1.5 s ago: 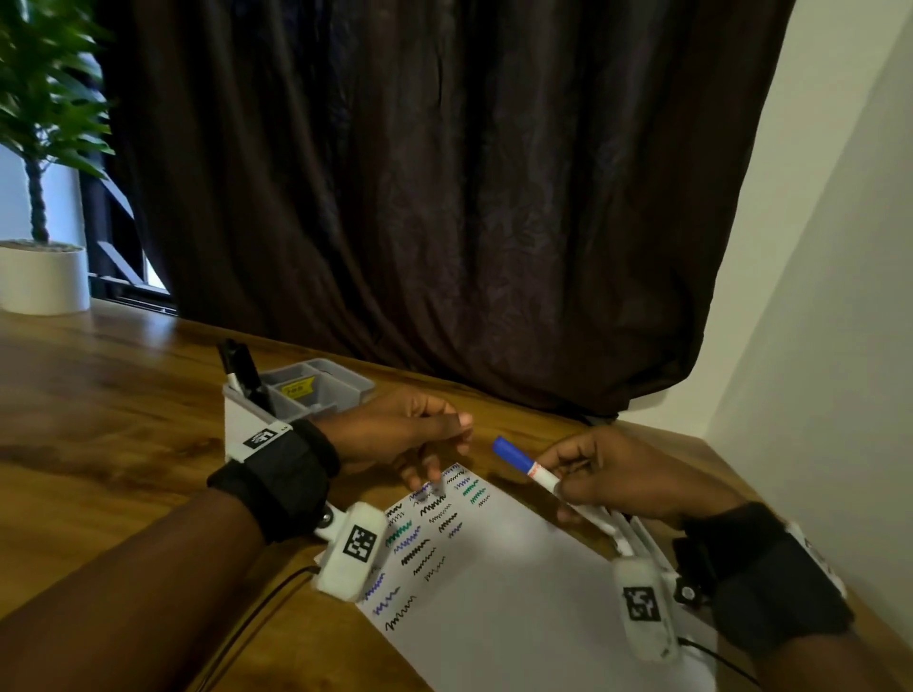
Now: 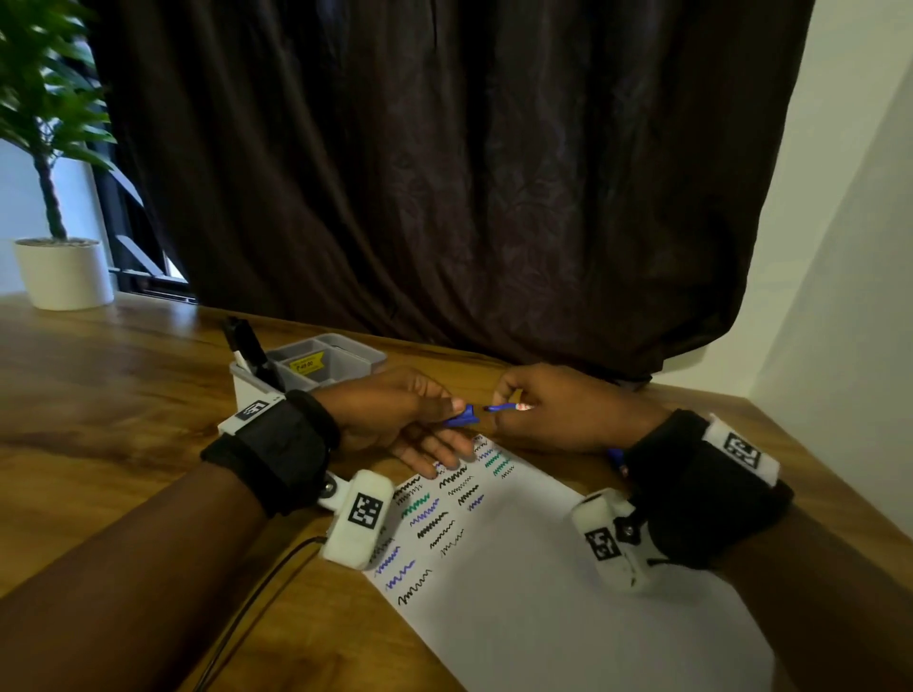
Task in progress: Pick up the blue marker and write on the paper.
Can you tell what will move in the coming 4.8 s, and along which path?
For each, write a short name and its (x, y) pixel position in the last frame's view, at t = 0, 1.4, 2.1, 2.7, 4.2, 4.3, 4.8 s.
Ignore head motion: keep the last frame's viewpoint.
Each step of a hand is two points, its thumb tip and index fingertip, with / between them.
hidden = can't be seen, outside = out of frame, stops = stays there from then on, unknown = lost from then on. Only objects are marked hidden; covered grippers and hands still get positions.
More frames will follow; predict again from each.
thick blue marker: (519, 408) (522, 451) (518, 459) (520, 456) (536, 443) (537, 442) (552, 381)
large blue marker cap: (461, 417) (452, 423) (452, 422) (451, 421) (451, 424) (451, 423) (460, 393)
left hand: (462, 406)/(472, 429) (453, 408)/(458, 438) (453, 407)/(456, 436) (453, 407)/(455, 437) (453, 408)/(457, 436) (453, 409)/(457, 435) (459, 387)/(462, 397)
right hand: (486, 417)/(501, 415) (499, 477)/(498, 468) (498, 486)/(494, 479) (502, 482)/(500, 475) (513, 463)/(514, 461) (513, 462)/(515, 460) (545, 370)/(521, 371)

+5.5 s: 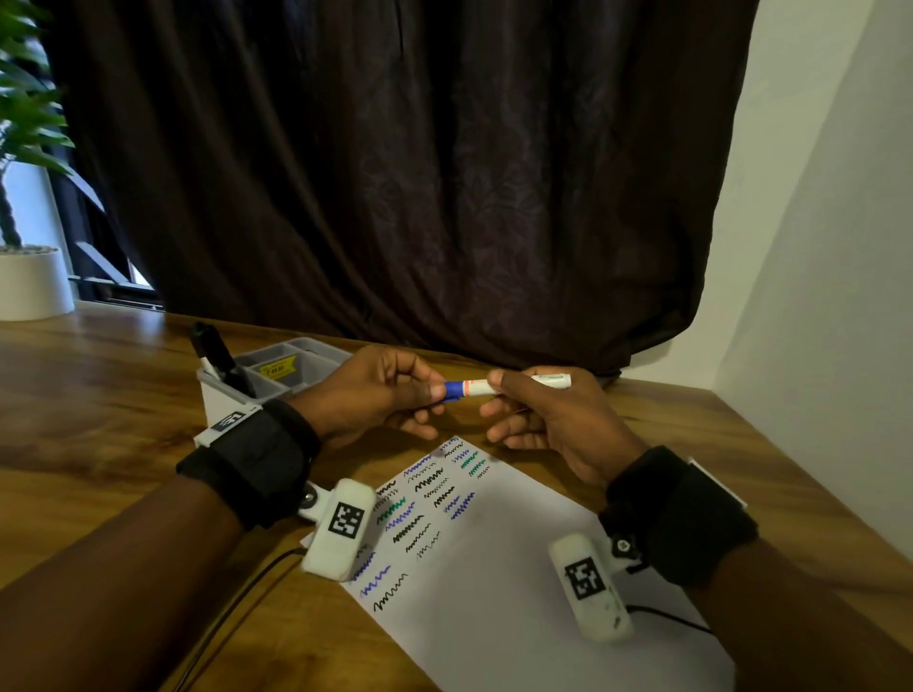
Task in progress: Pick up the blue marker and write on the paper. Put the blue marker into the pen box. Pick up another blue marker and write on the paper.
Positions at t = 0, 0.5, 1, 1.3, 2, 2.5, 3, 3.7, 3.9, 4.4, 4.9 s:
thick blue marker: (499, 385) (478, 368) (240, 282) (234, 323) (235, 378) (227, 372) stops
large blue marker cap: (447, 391) (424, 350) (199, 223) (206, 268) (215, 345) stops
slim blue marker: hidden hidden hidden hidden hidden (621, 480) (613, 483) (491, 387) (479, 384) (483, 395) (554, 401)
small blue marker cap: hidden hidden hidden hidden hidden (601, 450) (587, 447) (455, 380) (451, 381) (449, 393) (440, 419)
left hand: (443, 393)/(448, 391) (429, 348)/(437, 345) (199, 214)/(208, 217) (214, 261)/(214, 260) (222, 312)/(211, 295) (435, 329)/(436, 318) (420, 344)/(430, 341) (449, 382)/(454, 375) (444, 385)/(448, 381) (437, 401)/(439, 393) (432, 420)/(437, 426)
right hand: (493, 372)/(486, 385) (483, 395)/(479, 407) (482, 445)/(477, 458) (483, 450)/(479, 461) (484, 441)/(479, 456) (594, 359)/(588, 374) (592, 473)/(618, 452) (467, 405)/(476, 400) (439, 390)/(456, 408) (437, 399)/(449, 409) (527, 370)/(509, 345)

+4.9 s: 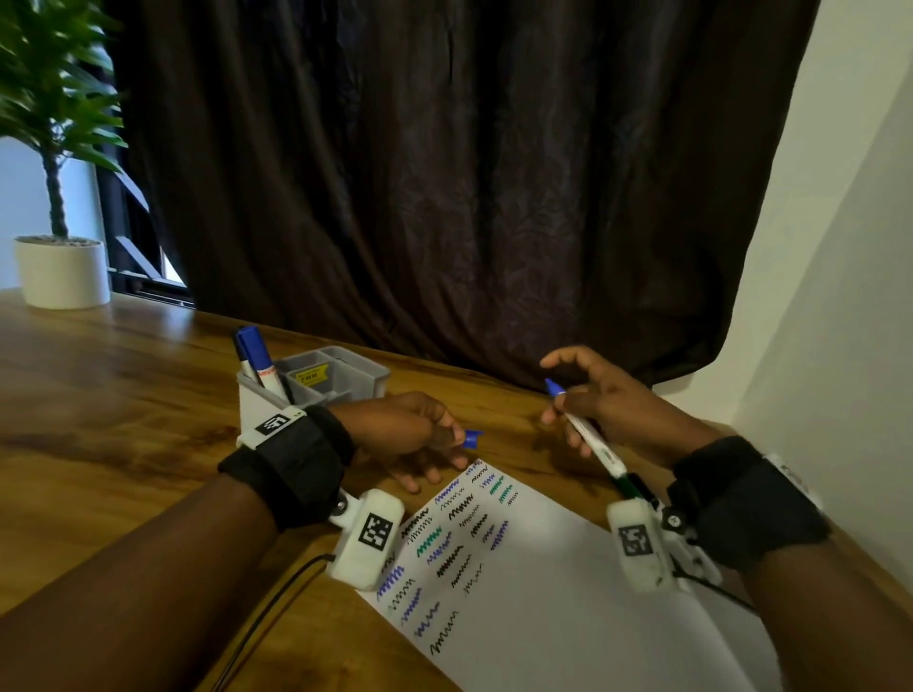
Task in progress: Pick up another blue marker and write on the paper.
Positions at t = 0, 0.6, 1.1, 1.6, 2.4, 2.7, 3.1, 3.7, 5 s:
slim blue marker: (586, 429) (591, 393) (558, 439) (556, 453) (556, 450) (558, 449) (560, 449) (582, 402) (547, 416)
small blue marker cap: (469, 438) (469, 448) (468, 448) (468, 449) (468, 450) (468, 448) (468, 449) (474, 419) (495, 420)
left hand: (461, 438)/(464, 444) (459, 446)/(463, 457) (460, 445)/(461, 456) (455, 446)/(463, 458) (457, 446)/(463, 457) (457, 447)/(463, 458) (459, 447)/(463, 457) (464, 418)/(467, 425) (474, 421)/(485, 419)
right hand: (558, 395)/(542, 370) (554, 397)/(531, 399) (531, 461)/(524, 462) (530, 477)/(535, 485) (534, 472)/(537, 484) (533, 470)/(533, 479) (537, 468)/(537, 478) (553, 402)/(538, 404) (532, 399)/(523, 423)

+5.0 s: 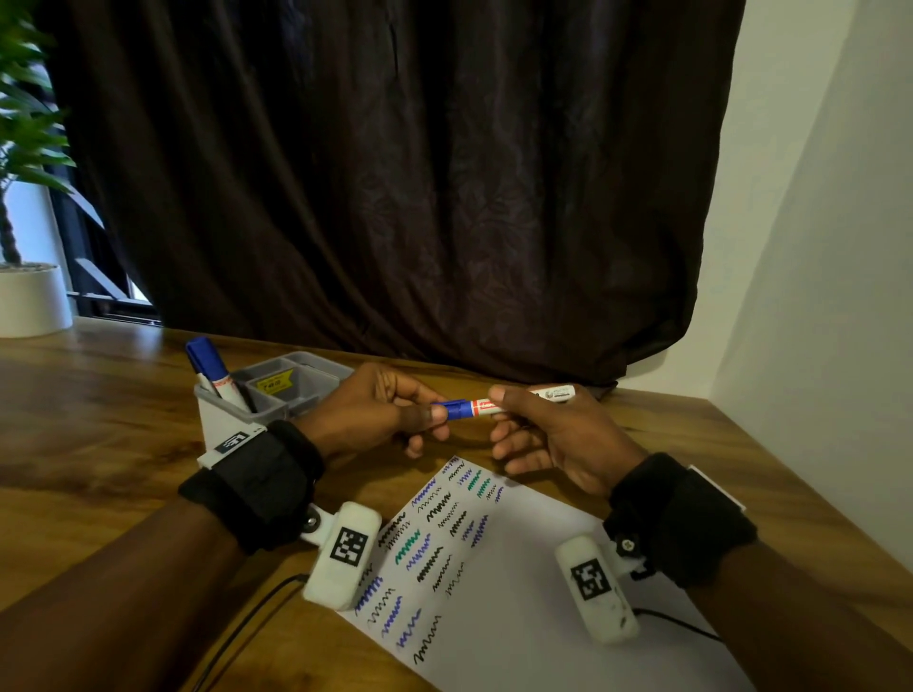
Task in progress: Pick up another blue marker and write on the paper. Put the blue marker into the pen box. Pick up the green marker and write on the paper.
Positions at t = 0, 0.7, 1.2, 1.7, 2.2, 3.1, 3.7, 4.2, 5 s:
slim blue marker: (506, 402) (498, 386) (310, 296) (303, 356) (300, 353) stops
small blue marker cap: (455, 411) (449, 390) (285, 263) (295, 332) (294, 328) stops
green and white marker: hidden hidden hidden hidden hidden (621, 497) (499, 407) (487, 408) (566, 476)
green marker cap: hidden hidden hidden hidden hidden (586, 466) (463, 409) (461, 405) (441, 441)
left hand: (439, 414)/(450, 412) (437, 391)/(447, 397) (279, 244)/(273, 257) (294, 318)/(285, 320) (415, 327)/(422, 316) (439, 404)/(450, 401) (446, 402)/(453, 398) (440, 405)/(447, 404) (430, 435)/(442, 441)
right hand: (492, 388)/(488, 413) (491, 427)/(485, 409) (495, 458)/(488, 469) (493, 458)/(488, 468) (510, 439)/(507, 457) (590, 490)/(605, 465) (466, 425)/(471, 415) (442, 414)/(461, 431) (519, 440)/(497, 427)

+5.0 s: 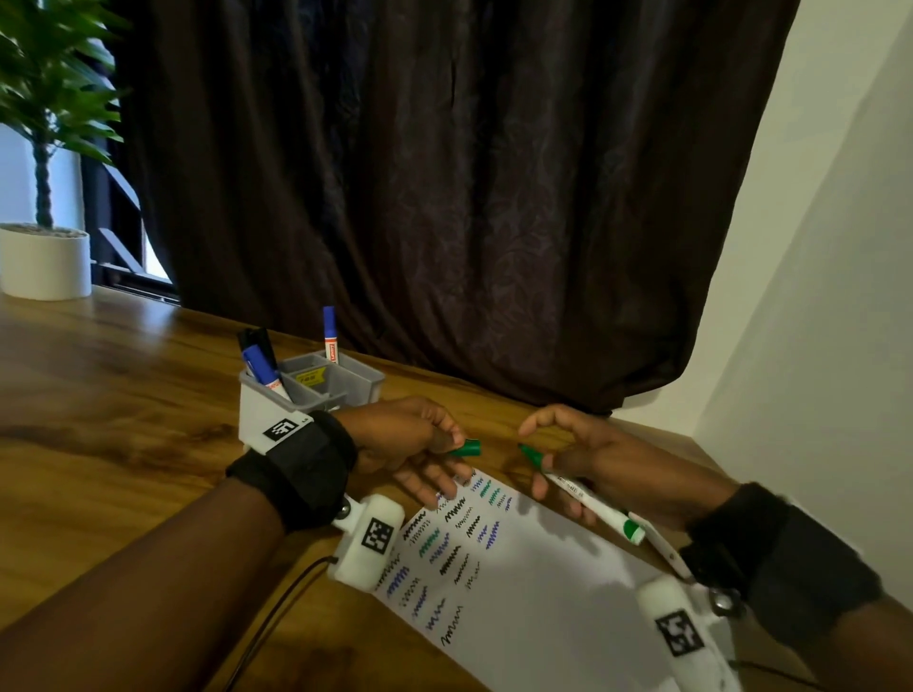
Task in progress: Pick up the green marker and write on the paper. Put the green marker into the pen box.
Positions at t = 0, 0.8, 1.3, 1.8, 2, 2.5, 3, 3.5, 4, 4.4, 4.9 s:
green and white marker: (582, 494) (524, 551) (519, 569) (521, 562) (522, 557) (524, 548) (531, 534) (570, 400) (553, 416) (543, 416) (542, 415)
green marker cap: (465, 449) (463, 469) (462, 471) (462, 471) (462, 471) (462, 472) (461, 471) (472, 411) (474, 413) (494, 417) (498, 409)
left hand: (455, 443)/(465, 450) (456, 460)/(462, 475) (456, 462)/(461, 477) (455, 462)/(460, 476) (455, 463)/(460, 477) (457, 462)/(462, 477) (455, 463)/(461, 475) (466, 406)/(468, 407) (467, 406)/(471, 413) (480, 413)/(485, 413) (481, 405)/(487, 402)
right hand: (542, 457)/(523, 443) (486, 590)/(480, 575) (487, 621)/(480, 604) (488, 611)/(481, 595) (487, 605)/(485, 591) (491, 591)/(487, 581) (501, 574)/(499, 572) (554, 392)/(534, 387) (540, 408)/(531, 411) (536, 412)/(527, 410) (536, 410)/(516, 412)

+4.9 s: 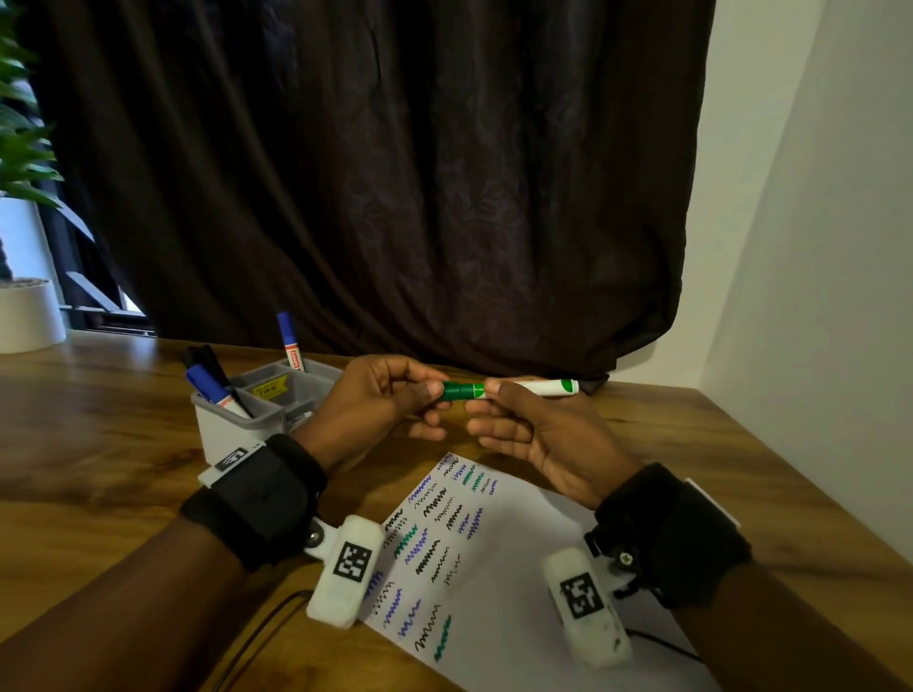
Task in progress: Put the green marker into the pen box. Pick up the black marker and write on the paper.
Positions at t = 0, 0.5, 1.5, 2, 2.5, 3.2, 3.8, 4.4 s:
green and white marker: (506, 390) (380, 321) (306, 361) (298, 361) (290, 361) stops
green marker cap: (456, 391) (340, 293) (301, 339) (280, 340) stops
black and white marker: (625, 484) (625, 484) (625, 484) (625, 484) (625, 484) (571, 428) (493, 396) (506, 411)
black marker cap: (601, 462) (601, 462) (601, 462) (601, 462) (601, 462) (531, 405) (469, 389) (477, 405)
left hand: (439, 389)/(447, 385) (314, 266)/(330, 275) (296, 320)/(296, 323) (427, 333)/(433, 330) (446, 398)/(452, 391) (448, 400)/(458, 387) (456, 395)/(456, 390) (457, 408)/(460, 407)
right hand: (494, 385)/(478, 390) (488, 409)/(481, 392) (495, 400)/(485, 389) (519, 391)/(506, 389) (585, 362)/(571, 364) (541, 421)/(558, 419) (461, 399)/(463, 410) (461, 409)/(462, 415)

